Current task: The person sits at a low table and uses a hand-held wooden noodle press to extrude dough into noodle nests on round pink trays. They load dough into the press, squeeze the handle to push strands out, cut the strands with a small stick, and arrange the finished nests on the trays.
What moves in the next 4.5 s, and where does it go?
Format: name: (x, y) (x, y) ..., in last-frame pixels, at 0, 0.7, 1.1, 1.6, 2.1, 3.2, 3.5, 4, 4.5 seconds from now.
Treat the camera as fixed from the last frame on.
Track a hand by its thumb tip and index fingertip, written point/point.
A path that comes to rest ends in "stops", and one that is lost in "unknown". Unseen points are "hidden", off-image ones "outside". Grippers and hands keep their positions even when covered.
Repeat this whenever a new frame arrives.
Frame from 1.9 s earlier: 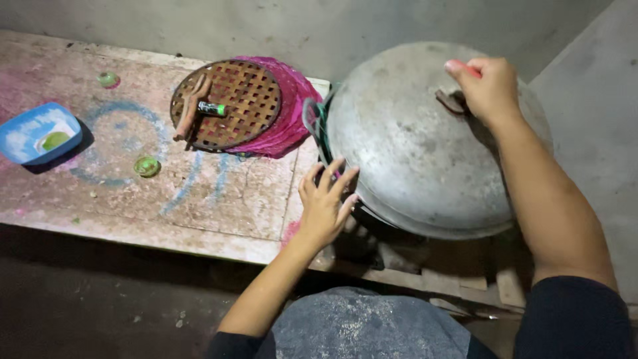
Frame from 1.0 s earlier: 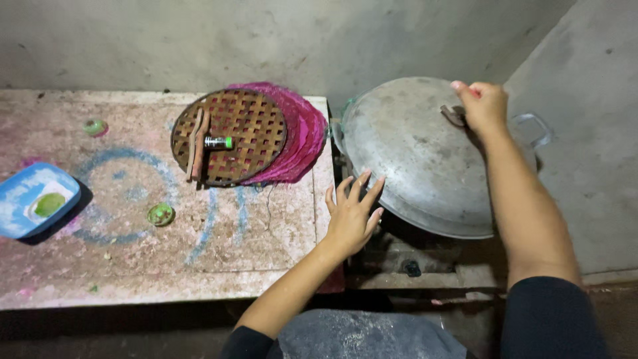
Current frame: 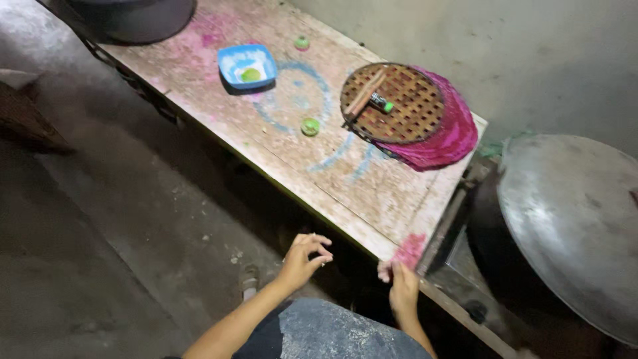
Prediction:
small green nozzle cap: (310, 127) (316, 134) (308, 131) (260, 92) (260, 92) (260, 92) (260, 92) hidden hidden
green nozzle cap with pink inside: (301, 43) (301, 43) (301, 43) (301, 43) (292, 47) (242, 70) (242, 70) hidden hidden
wooden press with dark barrel and green tip: (366, 96) (366, 96) (366, 96) (366, 96) (366, 96) (307, 128) (307, 118) stops
round woven bamboo tray: (393, 103) (393, 103) (393, 103) (393, 103) (393, 103) (391, 106) (392, 91) (256, 60) (262, 71)
round pink mesh liner: (449, 128) (449, 128) (449, 128) (449, 128) (449, 128) (449, 128) (449, 128) (416, 120) hidden
left hand: (334, 255)/(332, 252) (160, 154)/(166, 141) (192, 106)/(197, 98) (199, 74)/(205, 69) (178, 27)/(183, 20) (337, 45)/(337, 56) (347, 28)/(350, 24) (216, 28)/(217, 21) (210, 45)/(211, 42)
right hand: (389, 250)/(377, 256) (258, 81)/(275, 69) (263, 71)/(275, 70) (238, 9)/(247, 0) outside (294, 106)/(310, 100) (320, 103)/(334, 98) (392, 90)/(406, 97) unknown

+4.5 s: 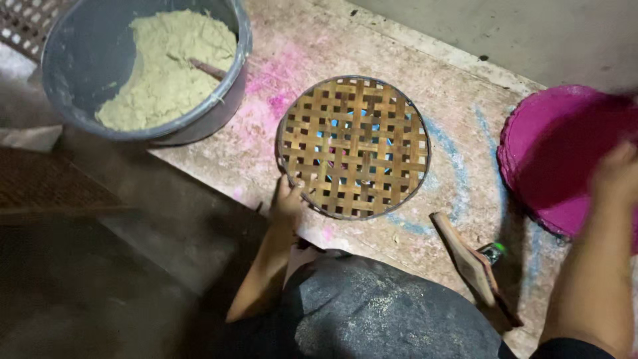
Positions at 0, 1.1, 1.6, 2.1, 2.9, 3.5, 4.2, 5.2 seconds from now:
round woven bamboo tray: (353, 148) (347, 145) (345, 146) (355, 149) (351, 147) (307, 126) stops
round pink mesh liner: hidden (353, 148) (349, 150) (493, 124) (550, 177) hidden hidden hidden
round pink mesh liner: hidden hidden hidden (362, 153) (356, 148) (308, 124) stops
wooden noodle press with red-banded barrel: hidden hidden hidden hidden hidden (133, 153) (46, 56) (39, 54)
left hand: (304, 176)/(301, 164) (278, 156)/(299, 155) (311, 171)/(306, 151) (327, 172)/(319, 152) (297, 174)/(277, 171) (138, 170)/(176, 153) (50, 84)/(74, 82) (47, 56)/(47, 46)

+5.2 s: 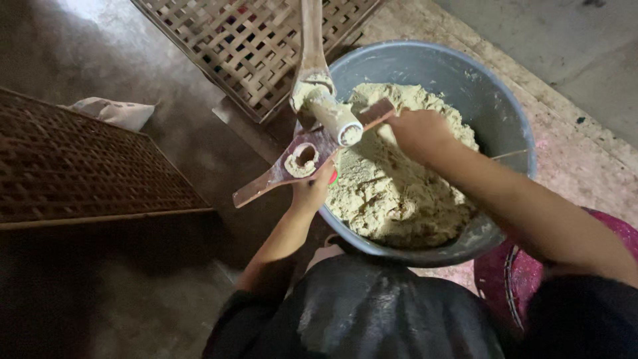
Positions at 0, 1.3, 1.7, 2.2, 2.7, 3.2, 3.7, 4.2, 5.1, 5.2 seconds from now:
wooden noodle press with red-banded barrel: (311, 150) (371, 164) (360, 149) (373, 139) (393, 166) (378, 162) (377, 164) (370, 166) (367, 139) (371, 138)
wooden dough spatula: hidden (410, 184) (393, 139) (412, 177) (426, 173) (418, 186) (448, 183) (433, 182) (417, 142) (423, 168)
left hand: (329, 161)/(332, 150) (387, 184)/(385, 140) (371, 160)/(362, 122) (385, 153)/(361, 98) (401, 186)/(398, 133) (381, 181)/(382, 136) (385, 181)/(391, 145) (378, 172)/(383, 146) (383, 152)/(368, 103) (384, 149)/(365, 94)
right hand: (404, 134)/(390, 127) (439, 192)/(411, 174) (432, 186)/(420, 152) (425, 193)/(419, 165) (446, 182)/(438, 173) (450, 198)/(441, 184) (511, 194)/(480, 176) (480, 208)/(472, 194) (434, 186)/(429, 160) (427, 183)/(423, 156)

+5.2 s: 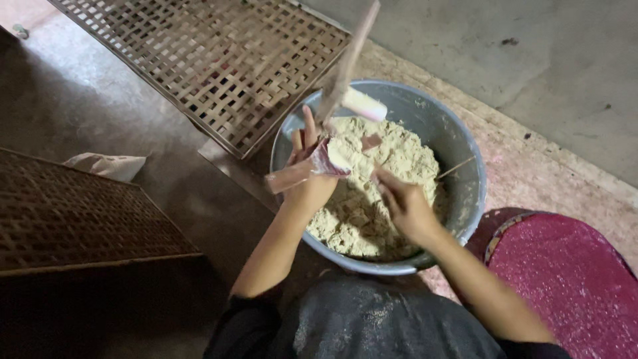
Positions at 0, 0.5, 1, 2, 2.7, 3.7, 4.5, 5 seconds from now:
wooden noodle press with red-banded barrel: (329, 155) (335, 154) (600, 338) outside (602, 333) (594, 314) (587, 327) (572, 270)
wooden dough spatula: (377, 177) (375, 197) (373, 215) stops
left hand: (342, 164)/(318, 118) (343, 183)/(346, 177) (550, 345)/(563, 306) (568, 280)/(614, 267) (528, 237)/(549, 243) (531, 268)/(552, 289) (538, 239)/(568, 229) (511, 200)/(525, 202)
right hand: (382, 190)/(377, 168) (414, 191)/(411, 144) outside outside outside outside outside (607, 302)/(586, 319)

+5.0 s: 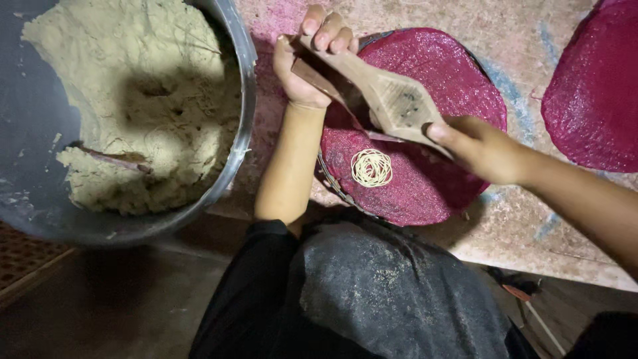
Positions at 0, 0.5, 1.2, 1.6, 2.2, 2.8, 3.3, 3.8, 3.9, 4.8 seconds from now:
wooden noodle press with red-banded barrel: (394, 108) (393, 99) (415, 77) (483, 85) (522, 124) (468, 121) (463, 122) (476, 119) (472, 121) (377, 112)
noodle nest: hidden (360, 123) (360, 123) (367, 121) (174, 159) hidden hidden hidden hidden (163, 149)
left hand: (285, 45)/(308, 37) (284, 25)/(305, 23) (354, 90)/(361, 69) (360, 133)/(375, 95) (151, 141)/(144, 119) (212, 166)/(190, 132) (232, 168)/(236, 151) (151, 141)/(160, 105) (153, 134)/(157, 96) (278, 52)/(302, 61)
right hand: (436, 130)/(434, 146) (436, 117)/(432, 141) (456, 105)/(441, 114) (514, 130)/(470, 122) (547, 183)/(500, 153) (513, 173)/(470, 163) (505, 176)/(458, 136) (513, 179)/(458, 143) (510, 183)/(461, 144) (414, 131)/(413, 142)

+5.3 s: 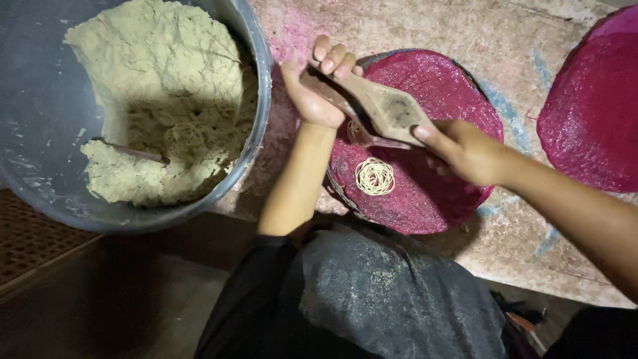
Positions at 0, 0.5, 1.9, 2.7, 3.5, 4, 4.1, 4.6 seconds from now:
wooden noodle press with red-banded barrel: (387, 114) (397, 90) (426, 50) (436, 43) (406, 233) (364, 185) (363, 175) (368, 142)
left hand: (293, 51)/(317, 60) (338, 48)/(368, 65) outside (395, 19)/(413, 43) (404, 219)/(429, 198) (274, 167)/(293, 162) (287, 176)/(303, 174) (377, 177)/(372, 156)
right hand: (420, 128)/(423, 149) (429, 110)/(427, 123) (456, 69)/(458, 85) (473, 63)/(475, 84) (466, 241)/(475, 202) (507, 225)/(516, 216) (515, 171)/(520, 167) (457, 213)/(513, 172)

